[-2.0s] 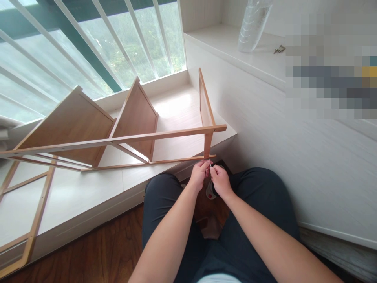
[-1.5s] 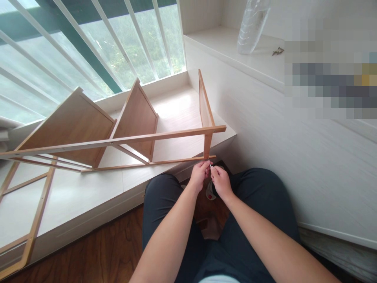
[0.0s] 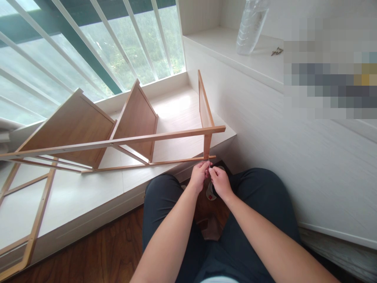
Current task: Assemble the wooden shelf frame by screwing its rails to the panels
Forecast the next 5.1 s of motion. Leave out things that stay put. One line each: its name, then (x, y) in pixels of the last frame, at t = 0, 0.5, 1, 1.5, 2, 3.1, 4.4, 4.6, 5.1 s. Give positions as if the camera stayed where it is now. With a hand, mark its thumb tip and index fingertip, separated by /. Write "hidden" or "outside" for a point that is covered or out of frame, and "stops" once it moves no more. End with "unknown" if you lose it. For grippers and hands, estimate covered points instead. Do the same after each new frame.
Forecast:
wooden shelf frame with three panels: (135, 134) (135, 134) (135, 134) (135, 134) (135, 134) (135, 134) (143, 130) (144, 129) (141, 130)
small metal hex key: (210, 167) (210, 164) (212, 148) (212, 140) (213, 141) (213, 138) (211, 173) (206, 171) (148, 160)
left hand: (211, 161)/(212, 165) (212, 162)/(213, 166) (214, 143)/(215, 151) (215, 137)/(216, 145) (216, 135)/(217, 144) (216, 132)/(218, 144) (124, 142)/(122, 143) (127, 142)/(127, 138) (144, 151)/(155, 156)
right hand: (209, 168)/(211, 177) (209, 169)/(210, 179) (215, 156)/(212, 173) (216, 148)/(213, 167) (216, 145)/(214, 166) (217, 142)/(217, 161) (212, 179)/(217, 190) (208, 175)/(212, 189) (151, 158)/(157, 177)

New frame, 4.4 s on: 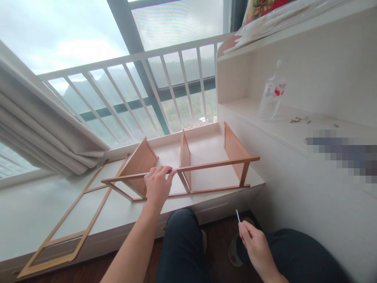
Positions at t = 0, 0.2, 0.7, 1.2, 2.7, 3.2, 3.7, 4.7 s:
small metal hex key: (238, 217) (232, 212) (190, 188) (184, 178) (183, 176) (184, 177) (185, 175) (195, 196)
left hand: (174, 171)/(172, 171) (178, 172)/(177, 169) (189, 181)/(194, 186) (185, 178)/(186, 186) (186, 176)/(186, 185) (185, 176)/(187, 183) (184, 176)/(187, 180) (196, 196)/(198, 202)
right hand: (238, 223)/(244, 240) (235, 216)/(238, 235) (193, 187)/(193, 204) (186, 181)/(187, 197) (186, 180)/(186, 194) (185, 179)/(185, 195) (185, 181)/(185, 189) (195, 200)/(199, 212)

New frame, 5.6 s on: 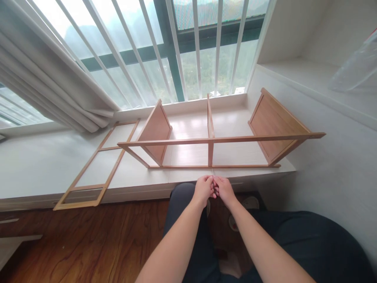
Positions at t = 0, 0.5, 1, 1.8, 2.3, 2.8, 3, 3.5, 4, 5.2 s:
left hand: (216, 176)/(215, 180) (215, 173)/(213, 180) (215, 172)/(213, 182) (211, 173)/(211, 174) (211, 173)/(211, 175) (210, 173)/(211, 175) (211, 173)/(212, 175) (209, 173)/(212, 174) (208, 172)/(210, 174) (198, 166)/(201, 167)

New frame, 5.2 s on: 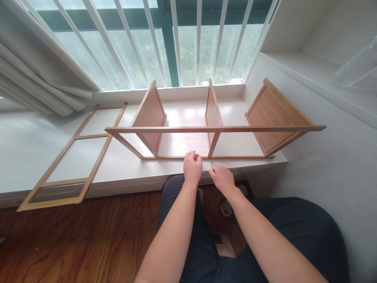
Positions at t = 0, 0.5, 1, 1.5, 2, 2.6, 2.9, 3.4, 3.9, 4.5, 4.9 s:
small metal hex key: (211, 165) (211, 164) (211, 164) (211, 164) (211, 165) (212, 165) (215, 169) (252, 164) (253, 165) (233, 181) (199, 169)
left hand: (197, 157)/(200, 158) (198, 158)/(200, 158) (198, 158)/(200, 158) (197, 158)/(200, 159) (198, 158)/(200, 160) (198, 159)/(200, 160) (197, 160)/(202, 160) (201, 162)/(206, 163) (206, 157)/(210, 158) (212, 171)/(215, 178) (199, 164)/(202, 174)
right hand: (212, 169)/(212, 176) (212, 169)/(212, 175) (212, 169)/(212, 175) (211, 169)/(212, 175) (213, 169)/(210, 178) (211, 170)/(212, 176) (217, 172)/(218, 182) (252, 170)/(251, 180) (254, 170)/(253, 182) (235, 189)/(232, 199) (201, 178)/(203, 195)

